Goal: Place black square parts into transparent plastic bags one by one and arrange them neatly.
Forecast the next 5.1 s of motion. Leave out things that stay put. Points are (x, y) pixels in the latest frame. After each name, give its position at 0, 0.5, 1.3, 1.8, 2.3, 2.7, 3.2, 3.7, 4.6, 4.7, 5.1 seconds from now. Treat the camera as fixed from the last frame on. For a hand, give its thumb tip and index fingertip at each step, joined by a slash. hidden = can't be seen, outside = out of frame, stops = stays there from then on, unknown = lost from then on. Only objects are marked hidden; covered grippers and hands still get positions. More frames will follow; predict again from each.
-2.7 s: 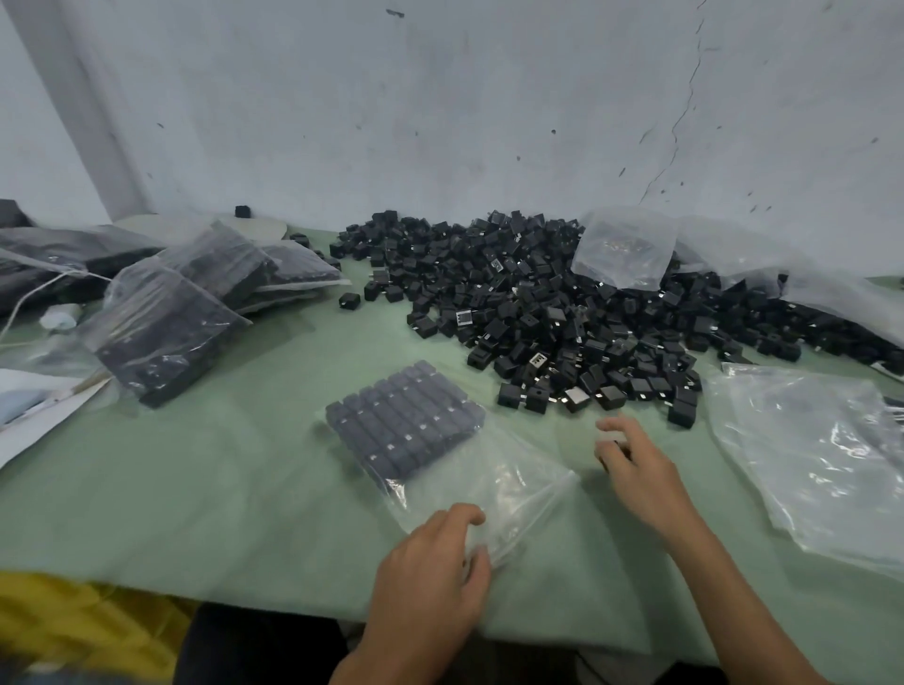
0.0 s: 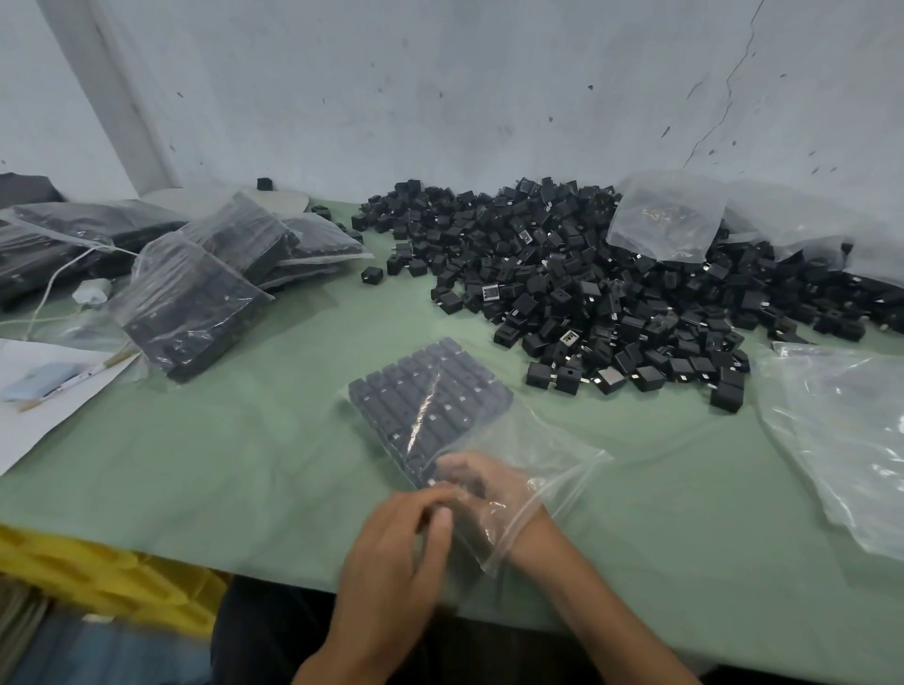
black square part: (538, 376) (538, 376) (538, 376) (541, 375) (600, 367) (580, 516) (526, 545) (469, 479) (444, 472) (441, 472) (454, 471)
left hand: (447, 518)/(456, 499) (405, 512)/(421, 471) (398, 524)/(424, 484) (403, 520)/(427, 485) (401, 524)/(424, 486) (404, 525)/(423, 485) (403, 522)/(422, 484) (403, 525)/(423, 485) (408, 522)/(424, 483) (408, 518)/(424, 481) (411, 529)/(447, 474)
right hand: (436, 497)/(423, 481) (422, 485)/(417, 469) (458, 506)/(436, 491) (555, 378)/(543, 362) (622, 363)/(595, 351) (589, 529)/(566, 493) (537, 552)/(511, 510) (478, 491)/(468, 480) (445, 482)/(426, 460) (442, 479)/(426, 459) (458, 485)/(445, 461)

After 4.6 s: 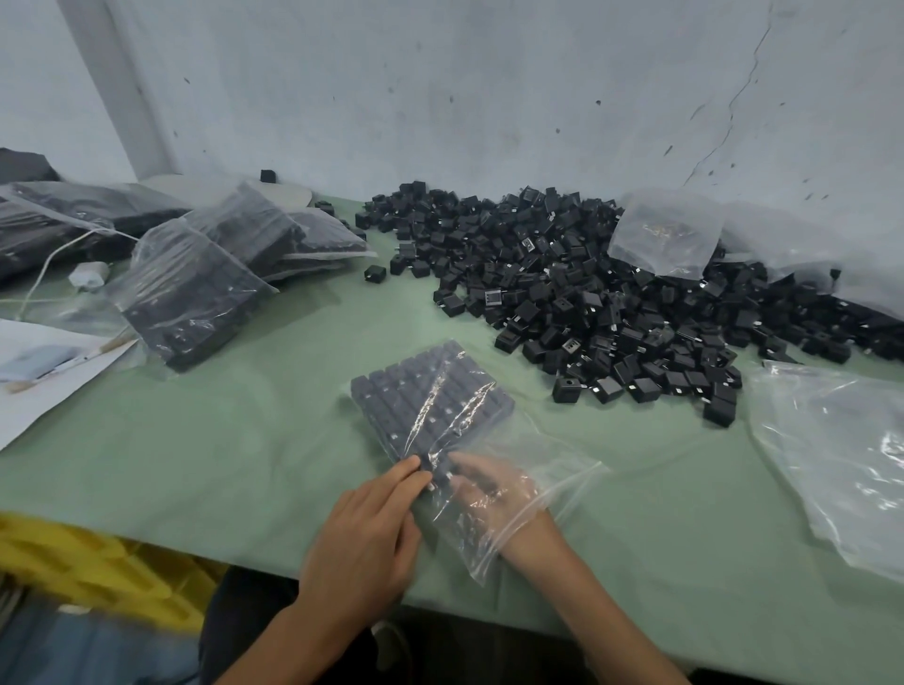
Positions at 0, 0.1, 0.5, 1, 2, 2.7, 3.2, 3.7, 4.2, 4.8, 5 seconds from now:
black square part: (566, 390) (566, 390) (566, 390) (570, 389) (513, 508) (463, 459) (474, 465) hidden hidden hidden hidden
black square part: (607, 388) (607, 388) (607, 388) (607, 388) (607, 388) (607, 388) (607, 388) (607, 388) (606, 388) (648, 422) (658, 489)
left hand: (408, 521)/(424, 483) (409, 517)/(425, 481) (411, 528)/(448, 475) (422, 524)/(452, 478) (417, 525)/(446, 474) (413, 528)/(444, 474) (429, 523)/(456, 467) stops
right hand: (445, 482)/(428, 460) (443, 479)/(429, 459) (458, 486)/(445, 462) (595, 399)/(570, 380) (517, 511)/(502, 507) (469, 461)/(468, 443) (467, 465)/(469, 447) (470, 507)/(462, 464) (592, 392)/(591, 375) (661, 405)/(638, 402) (678, 466)/(648, 469)

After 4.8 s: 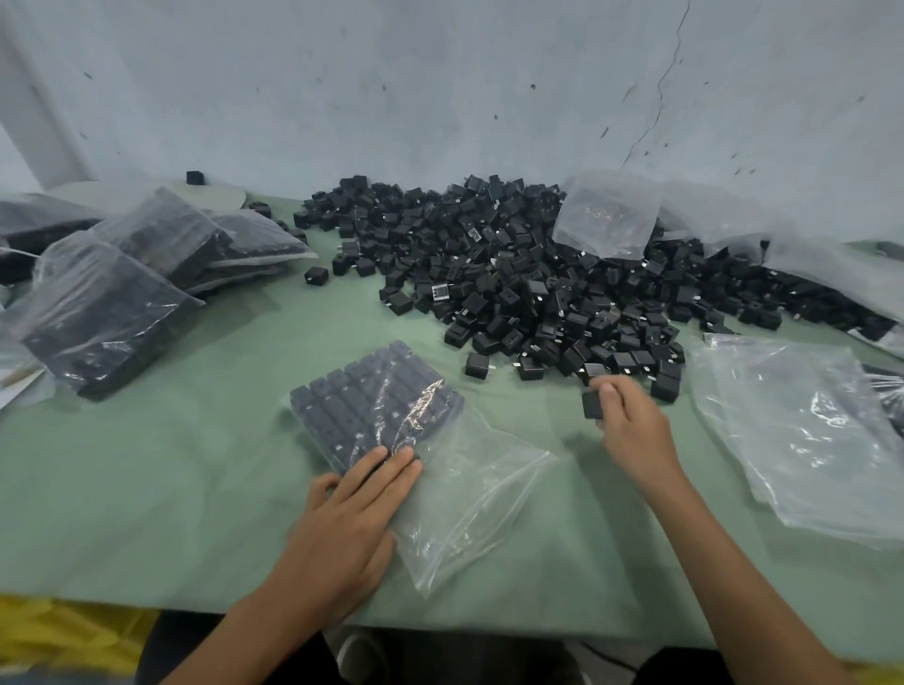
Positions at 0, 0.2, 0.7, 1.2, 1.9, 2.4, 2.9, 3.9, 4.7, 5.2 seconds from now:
black square part: (595, 405) (605, 473) (440, 462) (431, 453) hidden hidden hidden hidden hidden hidden
black square part: (477, 366) (477, 366) (477, 366) (477, 366) (477, 366) (477, 366) (478, 360) (573, 541) (451, 444) (445, 441)
left hand: (378, 537)/(413, 473) (376, 537)/(411, 472) (378, 535)/(409, 472) (377, 532)/(408, 461) (402, 525)/(420, 457) (401, 531)/(426, 456) (399, 533)/(431, 460) (398, 528)/(426, 463) stops
right hand: (607, 388)/(585, 387) (623, 448)/(595, 454) (450, 469)/(441, 446) (443, 462)/(434, 435) (436, 476)/(433, 432) (512, 412)/(489, 404) (473, 380)/(483, 354) (583, 550)/(560, 520) (454, 466)/(443, 433) (443, 453)/(440, 427)

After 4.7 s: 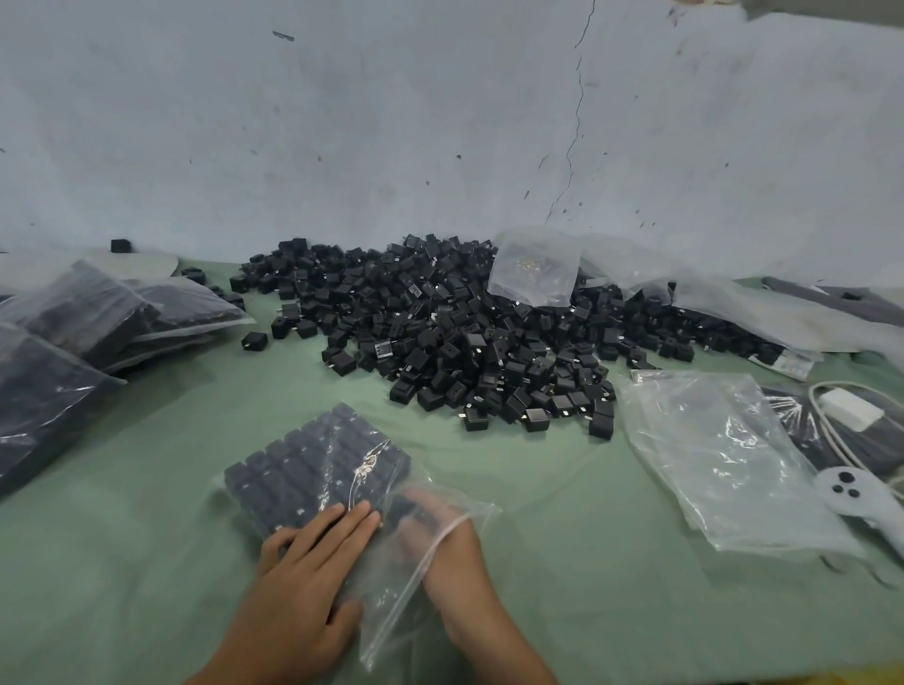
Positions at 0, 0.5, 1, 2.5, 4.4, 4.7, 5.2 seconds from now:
black square part: (535, 419) (535, 419) (535, 419) (529, 417) (409, 498) (405, 496) (416, 501)
left hand: (351, 615)/(376, 535) (348, 616)/(376, 539) (349, 620)/(380, 546) (379, 528)/(401, 494) (379, 524)/(398, 482) (382, 501)/(401, 482) (397, 494)/(409, 466)
right hand: (404, 532)/(391, 498) (393, 518)/(389, 491) (401, 519)/(394, 491) (519, 424)/(531, 413) (427, 500)/(413, 486) (418, 505)/(411, 503) (408, 503)/(398, 488)

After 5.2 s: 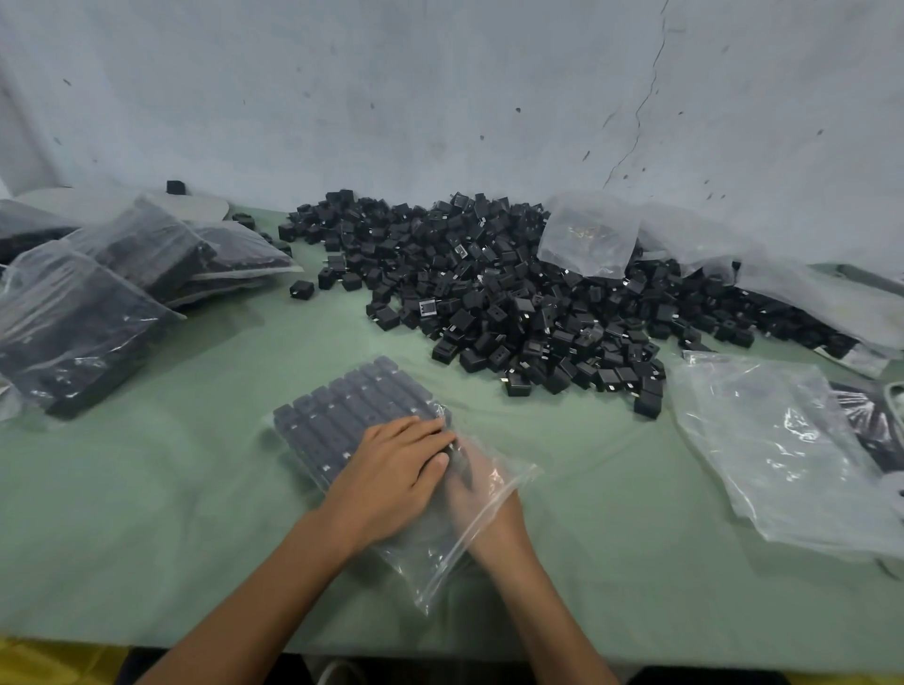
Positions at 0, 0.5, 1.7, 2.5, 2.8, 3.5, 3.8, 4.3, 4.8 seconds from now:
black square part: (517, 384) (517, 384) (517, 384) (529, 375) (572, 463) (469, 476) (474, 458) (472, 447) (470, 449)
left hand: (440, 449)/(452, 423) (417, 444)/(432, 407) (425, 447)/(442, 418) (427, 445)/(443, 415) (430, 448)/(443, 418) stops
right hand: (447, 459)/(438, 444) (437, 467)/(441, 448) (459, 474)/(447, 454) (526, 378)/(530, 369) (583, 452)/(569, 450) (478, 488)/(473, 468) (477, 475)/(484, 467) (487, 468)/(488, 475) (482, 484)/(495, 488)

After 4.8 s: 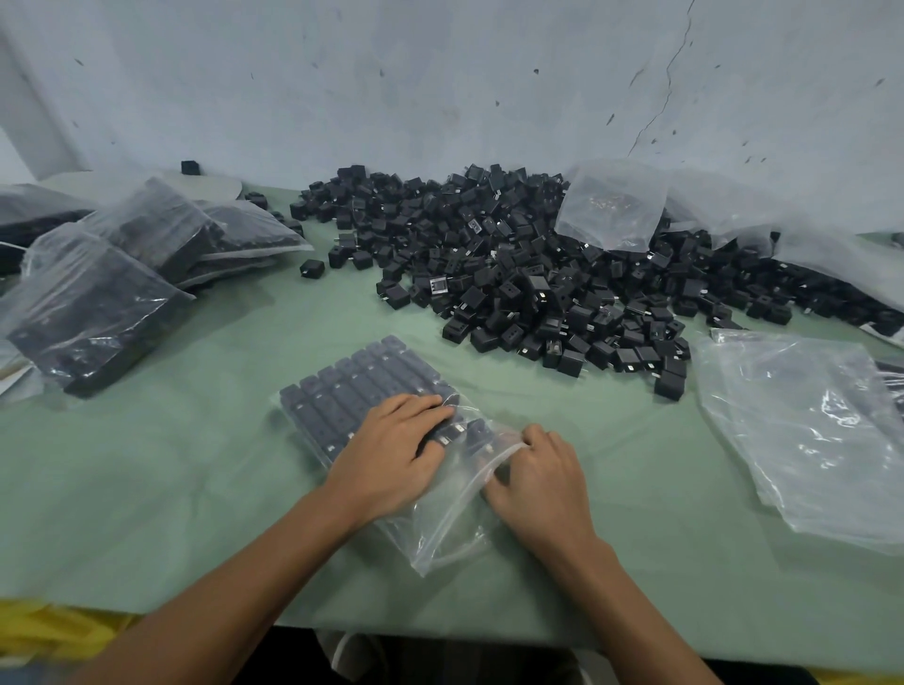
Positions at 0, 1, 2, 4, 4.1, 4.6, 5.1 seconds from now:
left hand: (434, 435)/(453, 400) (436, 436)/(451, 400) (548, 455)/(527, 421) (410, 501)/(423, 490) (329, 506)/(343, 494) (304, 509)/(317, 507) (308, 510)/(318, 517)
right hand: (490, 466)/(504, 470) (495, 470)/(500, 453) (477, 476)/(461, 474) (532, 570)/(515, 559) (572, 510)/(554, 491) (518, 306)/(545, 265) (491, 313)/(505, 292)

